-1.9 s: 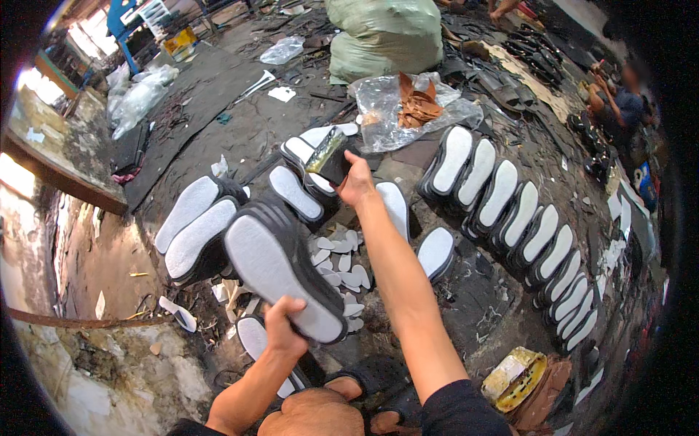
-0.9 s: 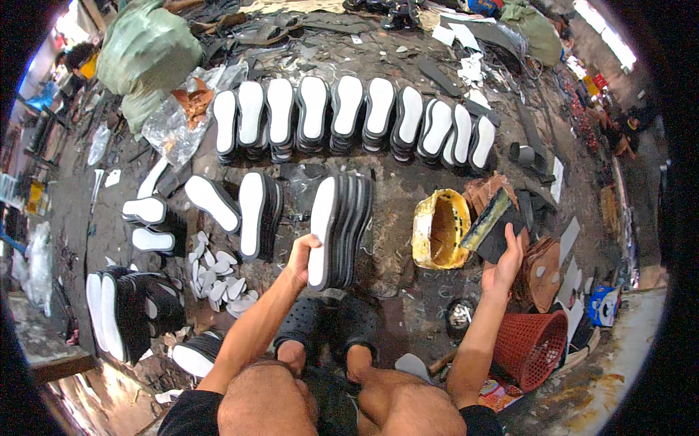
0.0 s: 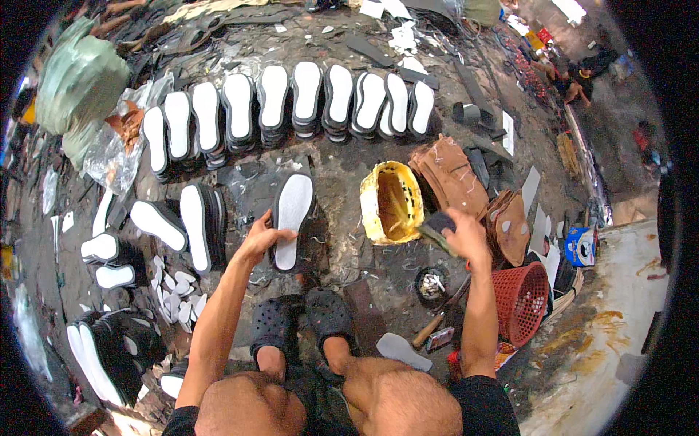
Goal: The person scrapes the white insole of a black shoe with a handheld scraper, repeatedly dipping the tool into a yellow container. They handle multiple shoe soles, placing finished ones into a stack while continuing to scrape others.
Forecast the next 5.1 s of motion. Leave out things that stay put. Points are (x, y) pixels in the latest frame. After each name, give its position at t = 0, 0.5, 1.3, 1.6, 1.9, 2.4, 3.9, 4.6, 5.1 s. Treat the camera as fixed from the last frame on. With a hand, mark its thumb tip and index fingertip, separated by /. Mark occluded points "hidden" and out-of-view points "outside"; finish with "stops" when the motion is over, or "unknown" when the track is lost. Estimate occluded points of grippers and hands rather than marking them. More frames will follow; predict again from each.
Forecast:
dark handheld glue scraper: (439, 231) (368, 165) (242, 239) (257, 223) (248, 237) (298, 185) (386, 207) (412, 195) (438, 238)
stack of black-and-white soles: (292, 221) (279, 220) (280, 213) stops
black sole with white insole: hidden (276, 217) (273, 211) (273, 211) (273, 211) (273, 211) (269, 199) (151, 141) (151, 141)
left hand: (294, 234)/(273, 210) (286, 268)/(265, 246) (287, 260)/(275, 242) (258, 254)/(248, 242) (206, 253)/(190, 237) (289, 262)/(245, 230) (275, 237)/(230, 204) (225, 211)/(207, 192) (290, 264)/(274, 240)
right hand: (445, 224)/(451, 205) (374, 167)/(380, 151) (253, 222)/(239, 226) (274, 218)/(262, 215) (287, 246)/(260, 239) (311, 181)/(295, 184) (381, 212)/(385, 196) (414, 195)/(425, 184) (445, 223)/(453, 204)

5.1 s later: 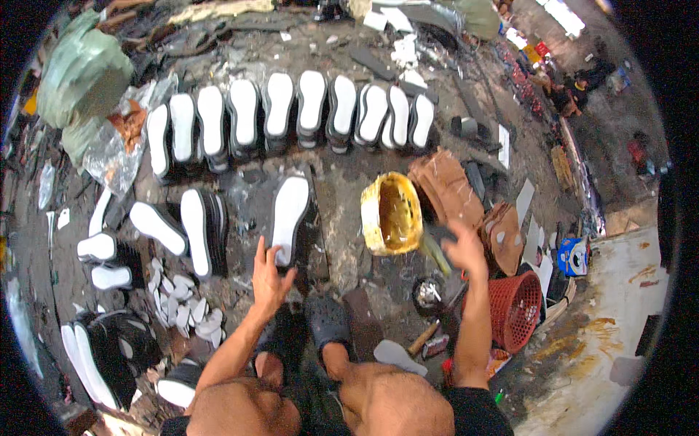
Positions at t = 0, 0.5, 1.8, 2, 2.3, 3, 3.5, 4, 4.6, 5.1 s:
dark handheld glue scraper: (437, 249) (385, 168) (249, 287) (277, 231) (306, 183) (309, 213) (275, 256) (388, 209) (361, 188) (248, 231)
black sole with white insole: (289, 219) (287, 218) (280, 220) (280, 220) (280, 220) (280, 220) (280, 220) (287, 212) (184, 124) (184, 124)
left hand: (292, 270)/(277, 246) (291, 273)/(277, 249) (182, 255)/(179, 243) (229, 259)/(207, 242) (294, 271)/(257, 235) (291, 261)/(255, 225) (261, 269)/(248, 246) (292, 253)/(252, 213) (226, 186)/(210, 163) (290, 276)/(282, 259)
right hand: (444, 233)/(452, 216) (394, 171)/(398, 153) (266, 277)/(252, 275) (301, 243)/(280, 232) (320, 186)/(306, 184) (312, 211)/(316, 194) (294, 257)/(280, 254) (379, 217)/(385, 203) (358, 199)/(365, 178) (268, 224)/(258, 225)

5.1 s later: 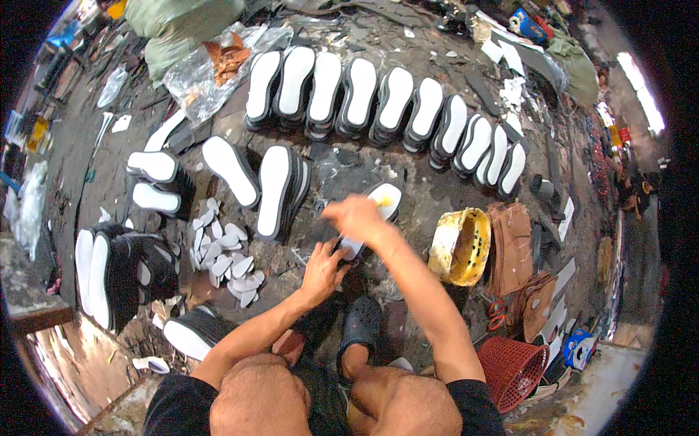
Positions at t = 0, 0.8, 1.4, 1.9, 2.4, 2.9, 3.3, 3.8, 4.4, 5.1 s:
dark handheld glue scraper: (324, 208) (336, 252) (394, 199) (380, 224) (370, 268) (465, 257) (456, 242) (384, 184) (370, 187) (386, 186)
black sole with white insole: (370, 217) (370, 217) (370, 217) (370, 217) (370, 217) (344, 113) (328, 81) stops
left hand: (347, 267)/(347, 248) (294, 220)/(288, 202) (352, 262)/(338, 219) (351, 258)/(337, 218) (318, 244)/(314, 210) (341, 167)/(314, 122) (352, 197)/(348, 169) (347, 260)/(348, 236) (352, 257)/(350, 238) (349, 262)/(334, 220)
right hand: (347, 209)/(336, 207) (362, 266)/(349, 251) (405, 206)/(392, 200) (384, 235)/(384, 216) (388, 284)/(378, 265) (459, 257)/(467, 245) (450, 250)/(465, 232) (392, 186)/(399, 174) (376, 197)/(377, 186) (397, 197)/(381, 188)

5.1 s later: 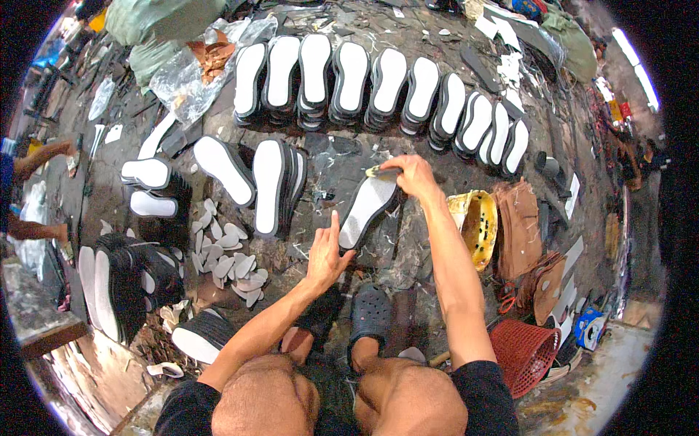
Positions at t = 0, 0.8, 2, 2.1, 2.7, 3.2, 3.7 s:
dark handheld glue scraper: (383, 172) (383, 185) (492, 232) (488, 236) (492, 278) (540, 188) (393, 167)
left hand: (351, 253)/(332, 212) (351, 249)/(330, 211) (347, 137)/(327, 104) (348, 149)/(330, 118) (344, 246)/(338, 217) (352, 243)/(345, 219) (362, 274)/(350, 239)
right hand: (395, 183)/(379, 175) (386, 202)/(381, 188) (490, 238)/(502, 230) (491, 240)/(504, 232) (498, 280)/(504, 265) (546, 192)/(558, 176) (384, 180)/(400, 165)

